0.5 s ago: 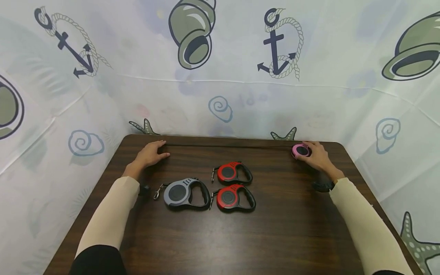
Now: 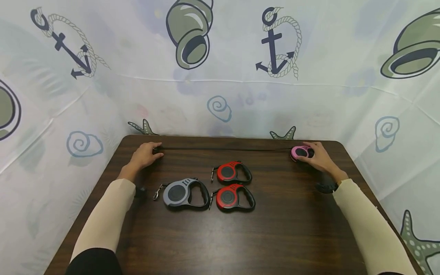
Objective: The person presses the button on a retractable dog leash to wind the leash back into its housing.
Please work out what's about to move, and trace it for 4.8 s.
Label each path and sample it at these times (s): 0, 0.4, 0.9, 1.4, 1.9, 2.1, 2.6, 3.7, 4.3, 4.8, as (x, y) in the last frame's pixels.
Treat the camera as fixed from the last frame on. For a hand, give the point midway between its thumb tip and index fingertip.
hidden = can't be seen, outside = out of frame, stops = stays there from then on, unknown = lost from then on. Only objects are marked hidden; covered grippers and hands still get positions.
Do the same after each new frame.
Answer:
pink retractable dog leash: (303, 153) (303, 153) (304, 153) (305, 154) (307, 156) (308, 156) (310, 158) (312, 160) (315, 163) (316, 165)
left hand: (157, 148) (156, 147) (155, 149) (155, 152) (153, 152) (152, 152) (150, 153) (145, 161) (143, 159) (141, 160)
right hand: (295, 151) (296, 150) (297, 151) (297, 152) (299, 152) (301, 153) (302, 155) (305, 156) (307, 158) (309, 158)

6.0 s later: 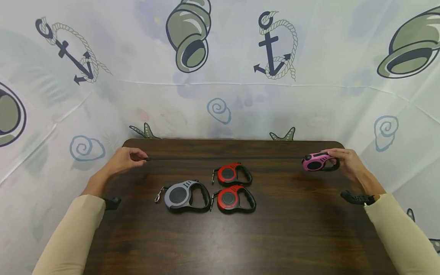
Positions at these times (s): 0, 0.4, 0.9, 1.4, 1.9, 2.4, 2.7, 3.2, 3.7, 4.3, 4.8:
pink retractable dog leash: (320, 163) (320, 163) (321, 163) (318, 162) (313, 162) (307, 162) (303, 161) (295, 162) (290, 163) (283, 165) (277, 166)
left hand: (140, 161) (140, 160) (141, 160) (142, 161) (145, 160) (150, 160) (153, 159) (159, 159) (164, 159) (171, 160) (175, 161)
right hand: (319, 151) (319, 152) (320, 151) (315, 152) (309, 154) (303, 154) (300, 154) (293, 154) (288, 154) (282, 156) (275, 157)

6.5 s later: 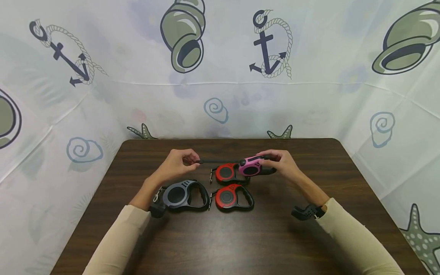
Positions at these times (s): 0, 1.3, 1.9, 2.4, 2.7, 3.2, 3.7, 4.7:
pink retractable dog leash: (256, 167) (241, 167) (237, 167) (235, 166) (230, 165) (216, 163) (202, 162) (190, 168)
left hand: (193, 164) (208, 165) (211, 166) (211, 166) (208, 165) (199, 162) (185, 159) (173, 164)
right hand: (253, 158) (239, 159) (235, 159) (231, 158) (226, 156) (213, 154) (200, 151) (189, 159)

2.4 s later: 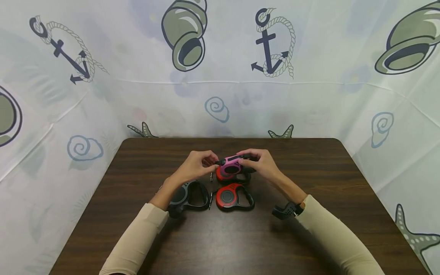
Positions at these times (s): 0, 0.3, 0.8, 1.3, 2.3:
pink retractable dog leash: (236, 166) (231, 164) (217, 162) (203, 161) (191, 167)
left hand: (212, 165) (209, 164) (200, 161) (186, 158) (173, 164)
right hand: (232, 157) (227, 156) (214, 153) (201, 151) (190, 158)

